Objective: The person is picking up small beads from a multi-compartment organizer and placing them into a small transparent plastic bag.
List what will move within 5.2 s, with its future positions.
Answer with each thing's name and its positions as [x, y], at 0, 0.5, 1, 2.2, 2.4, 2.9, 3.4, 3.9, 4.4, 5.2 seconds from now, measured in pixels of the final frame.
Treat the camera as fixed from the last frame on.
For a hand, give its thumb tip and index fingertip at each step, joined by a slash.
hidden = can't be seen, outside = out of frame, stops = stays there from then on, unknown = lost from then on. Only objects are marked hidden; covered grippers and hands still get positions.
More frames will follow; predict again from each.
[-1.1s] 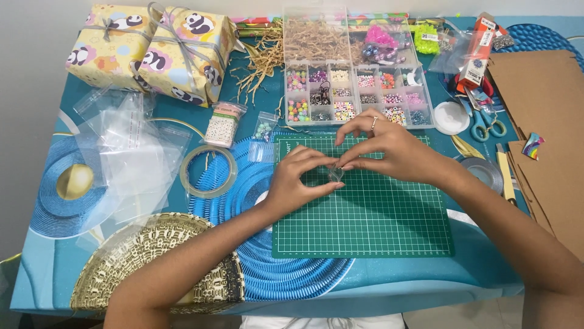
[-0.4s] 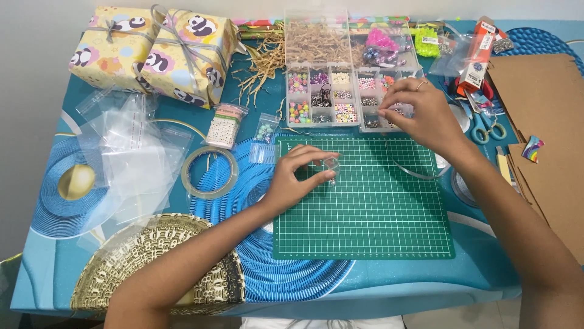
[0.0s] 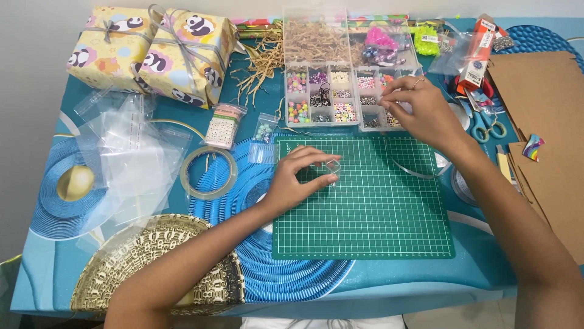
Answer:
small white patterned bead: hidden hidden hidden hidden hidden hidden [346, 107] [329, 151] hidden hidden
left hand: [336, 179]/[337, 158] [338, 183]/[338, 161] [339, 185]/[339, 161] [340, 188]/[340, 163] [340, 188]/[340, 163] [340, 188]/[339, 164] [334, 178]/[331, 154] [328, 171]/[322, 152] [331, 172]/[323, 150] [334, 177]/[331, 154]
right hand: [384, 106]/[381, 103] [378, 102]/[373, 104] [381, 96]/[383, 118] [343, 117]/[339, 110] [344, 115]/[340, 109] [347, 113]/[341, 105] [351, 115]/[347, 106] [339, 156]/[329, 146] [336, 158]/[332, 157] [338, 121]/[331, 118]

